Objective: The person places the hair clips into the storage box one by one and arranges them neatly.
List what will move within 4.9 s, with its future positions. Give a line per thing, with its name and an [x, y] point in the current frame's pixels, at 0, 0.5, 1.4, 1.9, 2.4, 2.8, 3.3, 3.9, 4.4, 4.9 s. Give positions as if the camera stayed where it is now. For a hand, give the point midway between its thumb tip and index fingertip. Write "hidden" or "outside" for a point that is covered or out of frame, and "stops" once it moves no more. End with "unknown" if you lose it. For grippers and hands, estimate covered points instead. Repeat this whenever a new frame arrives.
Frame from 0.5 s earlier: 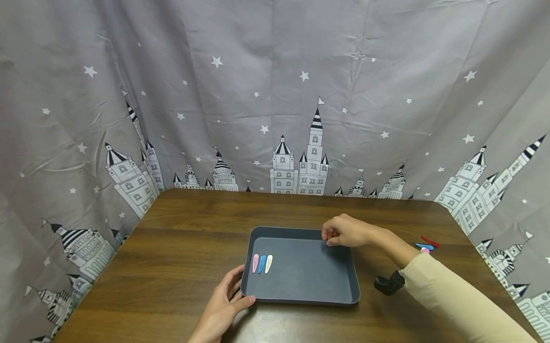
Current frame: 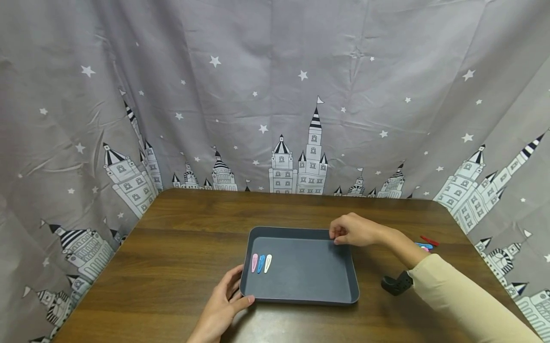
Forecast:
right hand: [324, 240] [333, 238] [354, 230] [366, 225] [377, 224] [386, 224] [407, 230] [422, 238] stops

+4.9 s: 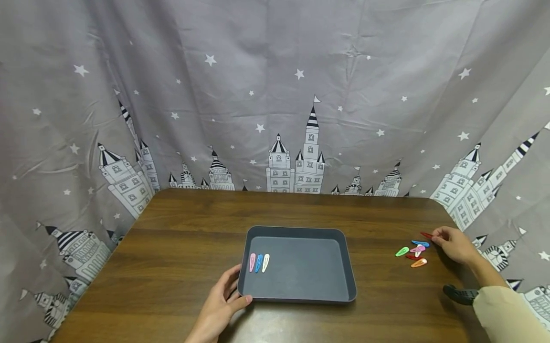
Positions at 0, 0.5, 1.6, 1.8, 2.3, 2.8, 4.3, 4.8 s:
red snap hair clip: [427, 235] [425, 229] [391, 221] [384, 221] [364, 223] [352, 224] [312, 235] [294, 239]
right hand: [421, 237] [419, 231] [383, 222] [376, 221] [356, 223] [345, 223] [305, 232] [287, 235]

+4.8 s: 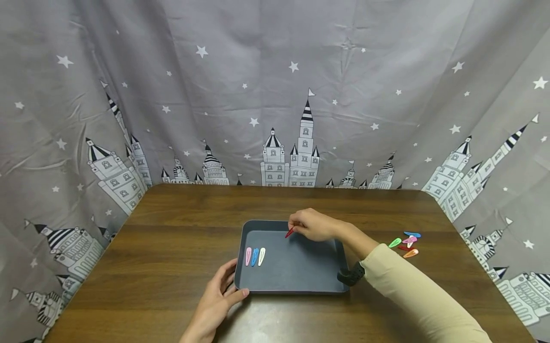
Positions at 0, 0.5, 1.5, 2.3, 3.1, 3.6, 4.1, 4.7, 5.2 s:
red snap hair clip: [290, 233] [281, 239] [270, 258] stops
right hand: [283, 230] [273, 237] [261, 253] [258, 253] [258, 253] [263, 250] [278, 245] [293, 240] [304, 236]

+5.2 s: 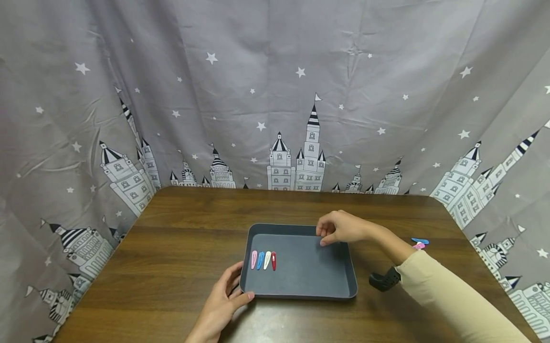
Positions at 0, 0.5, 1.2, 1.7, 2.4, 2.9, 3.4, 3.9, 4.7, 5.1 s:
right hand: [310, 240] [328, 238] [358, 235] [383, 238] [404, 249] [410, 257] stops

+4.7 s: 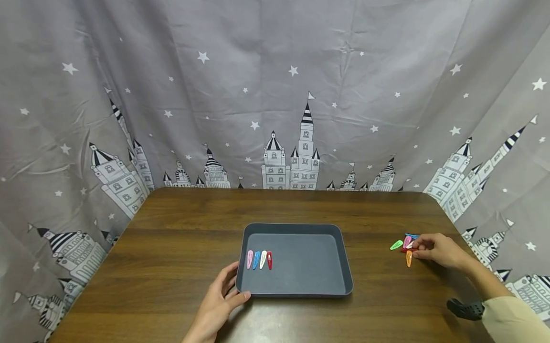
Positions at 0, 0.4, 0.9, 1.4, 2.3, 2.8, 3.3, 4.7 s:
red snap hair clip: [406, 250] [409, 248] [407, 244] [401, 238] [371, 233] [352, 233] [341, 233] [292, 253]
right hand: [402, 253] [403, 251] [401, 245] [391, 240] [363, 231] [345, 230] [334, 230] [284, 247]

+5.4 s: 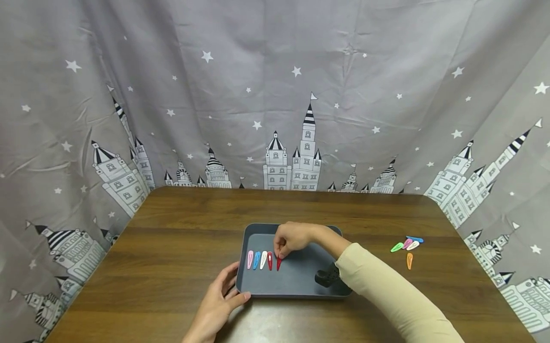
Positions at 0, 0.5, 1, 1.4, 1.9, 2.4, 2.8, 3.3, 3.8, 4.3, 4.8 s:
right hand: [271, 256] [267, 253] [265, 253] [269, 251] [283, 247] [297, 241] [308, 236] [330, 232] [346, 231] [357, 233] [369, 237]

